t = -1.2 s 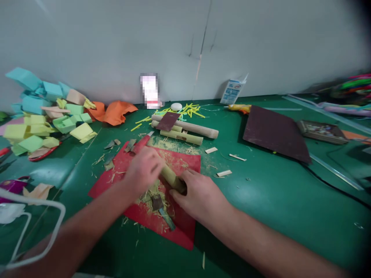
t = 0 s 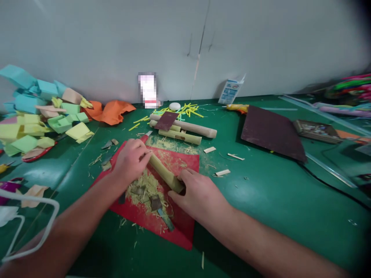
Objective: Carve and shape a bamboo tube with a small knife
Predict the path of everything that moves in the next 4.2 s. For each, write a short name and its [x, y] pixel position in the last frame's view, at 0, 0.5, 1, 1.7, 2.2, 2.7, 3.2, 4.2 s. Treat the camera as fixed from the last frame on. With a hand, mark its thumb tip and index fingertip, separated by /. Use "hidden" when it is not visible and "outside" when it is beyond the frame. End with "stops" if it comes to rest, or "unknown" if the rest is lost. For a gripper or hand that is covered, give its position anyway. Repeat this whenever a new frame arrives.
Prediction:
bamboo tube with a cut slot: [164, 171] [165, 175] [166, 175] [164, 172] [166, 170] [166, 168] [168, 168] [169, 166]
small knife blade: [149, 153] [159, 165] [170, 177] [150, 156] [152, 155] [155, 155] [155, 154] [157, 153]
left hand: [162, 163]/[159, 172] [168, 172]/[165, 178] [167, 172]/[168, 173] [149, 154]/[151, 153] [160, 163]/[162, 165] [160, 160]/[160, 162] [164, 165]/[163, 168] [165, 163]/[165, 167]
right hand: [176, 192]/[182, 190] [177, 192]/[180, 188] [177, 188]/[180, 185] [176, 189]/[179, 184] [178, 183]/[180, 184] [178, 185]/[180, 184] [180, 184]/[182, 185] [181, 181]/[184, 183]

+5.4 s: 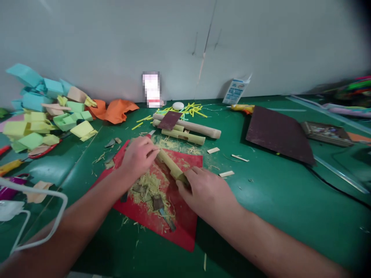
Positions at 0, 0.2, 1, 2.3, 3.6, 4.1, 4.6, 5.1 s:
small knife blade: [158, 149] [177, 175] [171, 172] [170, 170] [171, 166] [151, 149] [160, 160] [162, 163]
left hand: [165, 158]/[164, 162] [171, 166]/[169, 169] [169, 163]/[169, 164] [170, 165]/[169, 169] [172, 166]/[173, 168] [152, 149]/[154, 150] [159, 156]/[159, 159] [158, 156]/[158, 160]

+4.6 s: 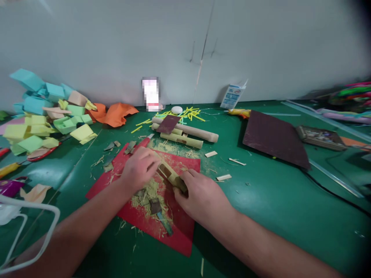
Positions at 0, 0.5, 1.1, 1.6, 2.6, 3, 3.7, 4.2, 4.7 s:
small knife blade: [159, 162] [161, 166] [156, 156] [157, 157] [157, 153] [160, 161] [156, 152] stops

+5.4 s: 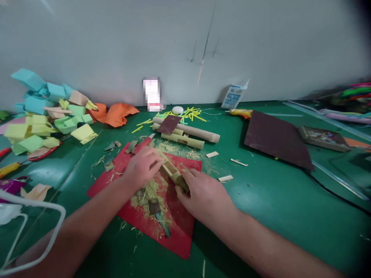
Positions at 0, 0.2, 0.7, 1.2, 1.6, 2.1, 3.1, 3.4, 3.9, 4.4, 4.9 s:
small knife blade: [161, 161] [165, 165] [158, 154] [157, 154] [161, 162] [163, 163] [158, 153] [161, 160] [158, 156] stops

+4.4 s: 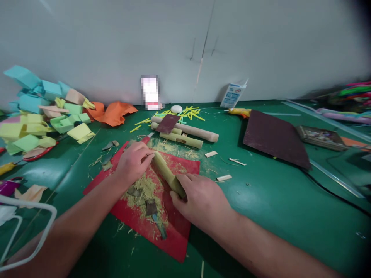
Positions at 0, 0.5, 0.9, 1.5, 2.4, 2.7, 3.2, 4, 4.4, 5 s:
bamboo tube with a cut slot: [168, 174] [170, 175] [171, 173] [170, 173] [170, 174] [171, 162] [161, 154] [180, 168] [184, 165] [186, 163]
small knife blade: [152, 154] [154, 156] [173, 179] [172, 183] [153, 154] [150, 151] [158, 163] [168, 179] [160, 169] [156, 163]
left hand: [153, 154]/[155, 155] [154, 154]/[155, 156] [169, 170]/[167, 175] [169, 171]/[166, 176] [154, 152]/[154, 155] [152, 150]/[153, 155] [158, 158]/[160, 159] [165, 178]/[172, 180] [157, 168]/[163, 165] [155, 163]/[161, 160]
right hand: [176, 190]/[181, 189] [177, 190]/[181, 187] [178, 189]/[183, 190] [178, 188]/[182, 191] [178, 190]/[182, 188] [179, 181]/[179, 175] [172, 185]/[175, 167] [176, 179]/[176, 164] [186, 171]/[187, 164] [187, 168]/[188, 163]

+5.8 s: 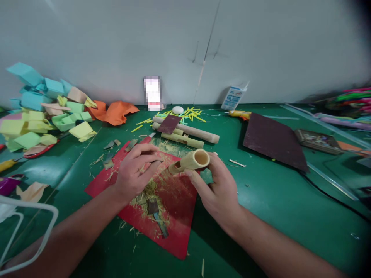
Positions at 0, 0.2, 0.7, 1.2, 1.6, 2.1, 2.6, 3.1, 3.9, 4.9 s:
bamboo tube with a cut slot: [188, 162] [186, 163] [185, 160] [186, 159] [174, 164] [172, 170] [172, 173] [172, 172] [172, 173] [174, 170]
small knife blade: [159, 161] [159, 161] [164, 168] [166, 175] [157, 172] [149, 160] [150, 155] [156, 155] [160, 159] [152, 153]
left hand: [158, 162]/[164, 159] [158, 161]/[164, 159] [166, 168]/[169, 171] [167, 175]/[169, 177] [158, 171]/[159, 174] [150, 159]/[152, 162] [151, 155]/[154, 155] [157, 156]/[160, 154] [161, 161]/[165, 162] [153, 153]/[154, 151]
right hand: [188, 168]/[190, 161] [188, 168]/[190, 161] [195, 155]/[192, 157] [197, 152]/[194, 155] [187, 164]/[188, 155] [184, 178]/[184, 178] [180, 186]/[185, 187] [176, 187]/[182, 187] [177, 187]/[183, 189] [188, 177]/[187, 173]

